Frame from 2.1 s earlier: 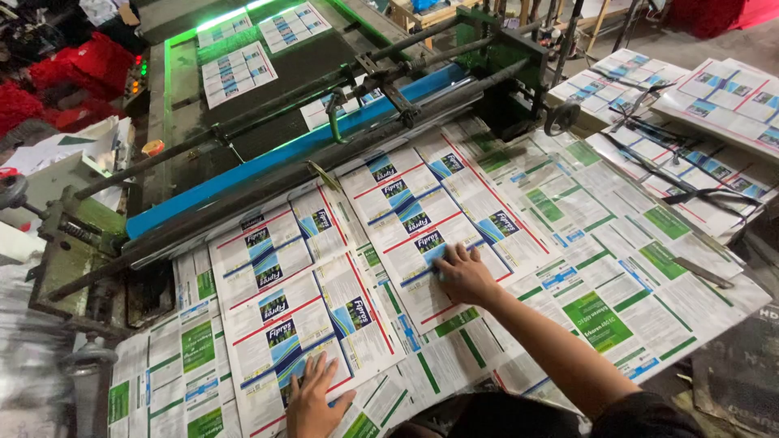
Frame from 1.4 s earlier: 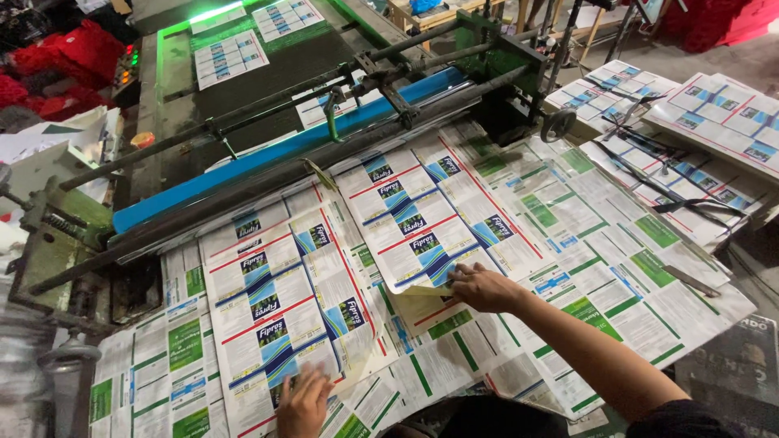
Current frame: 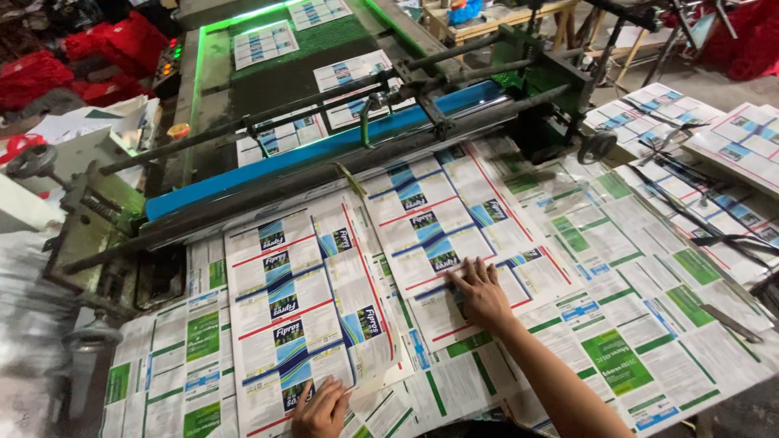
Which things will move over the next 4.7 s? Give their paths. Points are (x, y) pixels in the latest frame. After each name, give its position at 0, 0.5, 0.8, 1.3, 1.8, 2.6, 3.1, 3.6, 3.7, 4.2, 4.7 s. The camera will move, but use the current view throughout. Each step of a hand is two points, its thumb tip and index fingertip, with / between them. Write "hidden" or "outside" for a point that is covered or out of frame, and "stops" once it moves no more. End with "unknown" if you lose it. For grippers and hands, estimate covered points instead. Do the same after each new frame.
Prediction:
printed Fipros sheet: (444, 219) (345, 113) stops
printed Fipros sheet: (310, 310) (306, 316) (297, 309) (301, 300) (305, 275) (275, 140) stops
printed Fipros sheet: (487, 298) (487, 298) (487, 298) (487, 298) (487, 298) (487, 298) (487, 298) (419, 273) (425, 268) (424, 270) (430, 250)
left hand: (345, 397)/(342, 388) (325, 372)/(320, 373) (321, 376)/(325, 371) (325, 379)/(333, 362) (320, 342)/(329, 330) (360, 409)/(350, 377) (350, 398)/(346, 382) stops
right hand: (468, 296)/(449, 269) (462, 302)/(448, 275) (463, 294)/(451, 271) (467, 300)/(456, 271) (462, 296)/(454, 272) (471, 304)/(464, 286) (480, 341)/(470, 307) (484, 318)/(476, 313) (485, 318)/(481, 314) (497, 319)/(484, 316) (485, 318)/(468, 307)

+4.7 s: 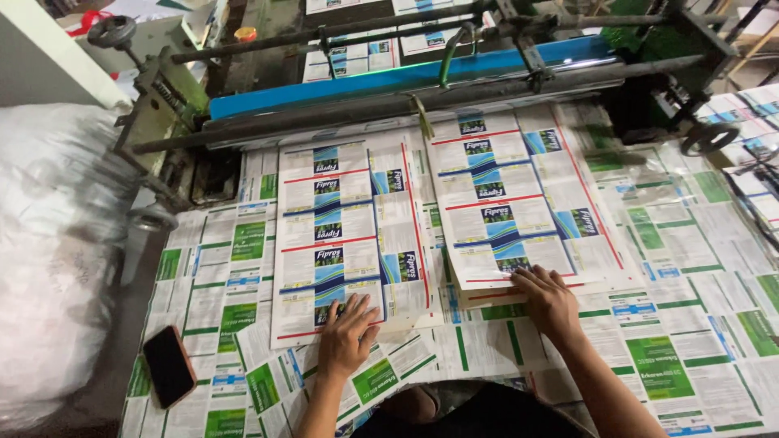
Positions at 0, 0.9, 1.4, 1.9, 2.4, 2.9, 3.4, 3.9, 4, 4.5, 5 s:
printed Fipros sheet: (517, 201) (532, 24) stops
printed Fipros sheet: (349, 237) (349, 237) (356, 227) (363, 242) (381, 221) (403, 209) (457, 37) stops
printed Fipros sheet: hidden (596, 232) (596, 232) (596, 232) (596, 232) (596, 232) (596, 232) (596, 232) (596, 232) (585, 211) (577, 212)
left hand: (378, 324)/(377, 309) (368, 329)/(372, 310) (352, 296)/(355, 291) (364, 336)/(371, 324) (353, 298)/(364, 286) (372, 282)/(373, 269) (372, 336)/(365, 312) (371, 332)/(366, 313) (369, 327)/(366, 314) (363, 324)/(360, 303) (367, 325)/(359, 307)
right hand: (530, 288)/(515, 273) (518, 257)/(517, 237) (513, 253)/(513, 234) (513, 257)/(514, 236) (515, 255)/(516, 236) (513, 255)/(514, 237) (512, 260)/(512, 240) (519, 310)/(514, 277) (518, 309)/(514, 277) (525, 290)/(527, 293) (536, 287)/(530, 281)

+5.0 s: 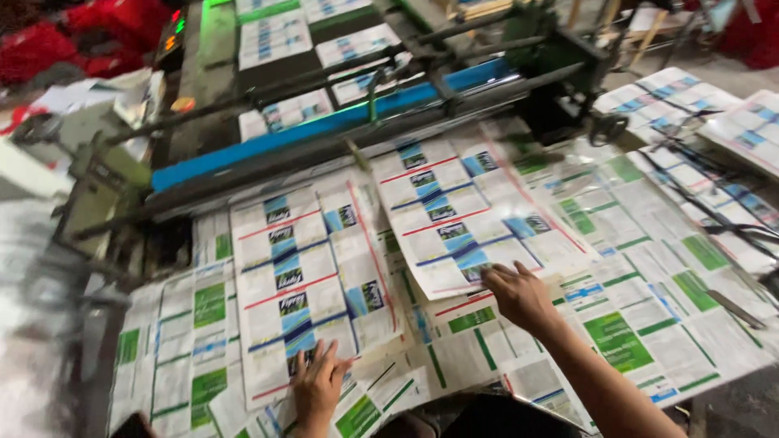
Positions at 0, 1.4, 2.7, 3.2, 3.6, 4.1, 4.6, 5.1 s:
printed Fipros sheet: (475, 213) (359, 83) stops
printed Fipros sheet: (310, 282) (309, 288) (311, 266) (304, 244) (279, 113) stops
left hand: (345, 362)/(334, 346) (341, 365)/(342, 356) (325, 335)/(334, 321) (344, 337)/(342, 323) (352, 379)/(345, 353) (345, 369)/(342, 360) (339, 368)/(336, 362) (342, 373)/(336, 365)
right hand: (490, 286)/(484, 283) (477, 268)/(466, 246) (478, 271)/(471, 250) (472, 269)/(468, 251) (469, 278)/(465, 254) (489, 310)/(475, 282) (485, 312)/(472, 282) (482, 314)/(452, 285)

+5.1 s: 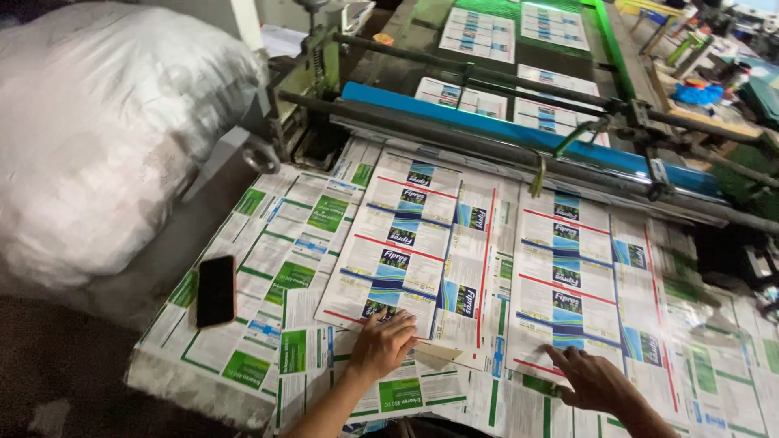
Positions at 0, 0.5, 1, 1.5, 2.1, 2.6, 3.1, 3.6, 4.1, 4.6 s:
printed Fipros sheet: (584, 286) (584, 286) (600, 303) (612, 302) (629, 290) (627, 294) (621, 272) (645, 122) stops
printed Fipros sheet: (411, 249) (411, 249) (411, 249) (411, 249) (411, 249) (411, 249) (411, 249) (432, 242) (448, 244) (446, 219)
left hand: (418, 341)/(414, 331) (408, 334)/(408, 323) (395, 330)/(394, 325) (390, 334)/(394, 325) (393, 324)/(392, 319) (421, 336)/(416, 329) (405, 337)/(403, 331) (392, 294)/(413, 288) (412, 323)/(425, 314) (404, 289)/(419, 284)
right hand: (559, 388)/(546, 343) (556, 384)/(542, 339) (558, 389)/(541, 350) (558, 374)/(557, 366) (586, 360)/(575, 355) (576, 381)/(566, 358) (562, 348)/(559, 319) (559, 343)/(566, 320) (561, 344)/(574, 323) (563, 344)/(572, 326)

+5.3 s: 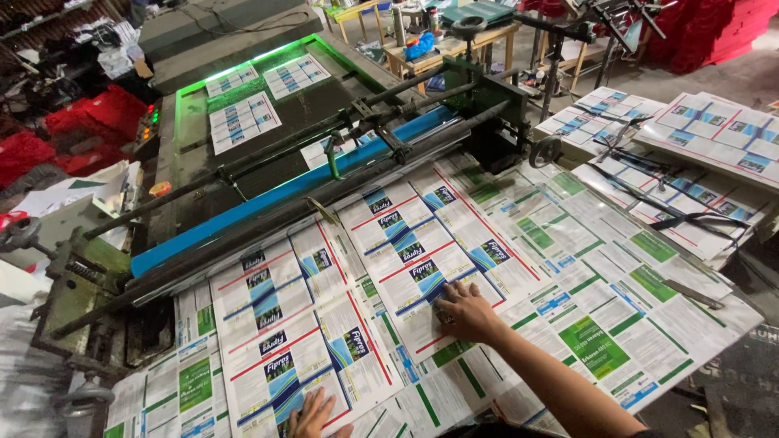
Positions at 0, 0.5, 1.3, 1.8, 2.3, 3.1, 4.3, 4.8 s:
printed Fipros sheet: (432, 253) (425, 251) (434, 251) (421, 250) (413, 238) (316, 144) stops
printed Fipros sheet: (310, 371) (310, 371) (310, 371) (310, 371) (310, 371) (250, 350) (237, 184) (237, 184)
left hand: (348, 425)/(332, 403) (339, 413)/(336, 400) (338, 424)/(335, 417) (338, 421)/(332, 418) (337, 422)/(332, 421) (307, 420)/(314, 413) (335, 407)/(332, 398) (340, 432)/(333, 413)
right hand: (439, 328)/(434, 300) (453, 337)/(452, 321) (467, 319)/(455, 321) (467, 328)/(448, 315) (448, 307)/(429, 290) (441, 302)/(434, 277) (441, 303)/(437, 284) (460, 340)/(446, 308)

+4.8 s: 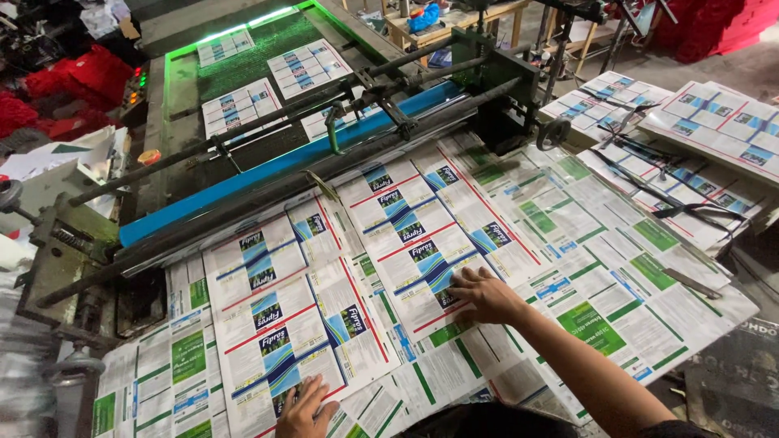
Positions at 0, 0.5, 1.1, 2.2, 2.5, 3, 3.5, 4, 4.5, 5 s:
printed Fipros sheet: (432, 237) (432, 237) (432, 237) (432, 237) (419, 254) (426, 240) (415, 245) (409, 220) (391, 200) (391, 200)
printed Fipros sheet: (298, 347) (298, 347) (298, 347) (298, 347) (298, 347) (298, 347) (298, 347) (298, 347) (272, 309) (274, 306)
left hand: (335, 406)/(328, 387) (324, 390)/(321, 388) (321, 388)/(318, 384) (448, 365)/(433, 342) (443, 356)/(434, 346) (444, 352)/(428, 335) (369, 386)/(350, 356) (341, 391)/(330, 370) (310, 377)/(313, 374) (319, 399)/(324, 382)
right hand: (459, 321)/(447, 289) (460, 323)/(449, 287) (475, 343)/(458, 307) (476, 342)/(462, 319) (469, 343)/(460, 309) (482, 323)/(463, 317) (488, 317)/(466, 305) (462, 285)/(444, 273) (455, 275)/(448, 257) (457, 273)/(453, 257)

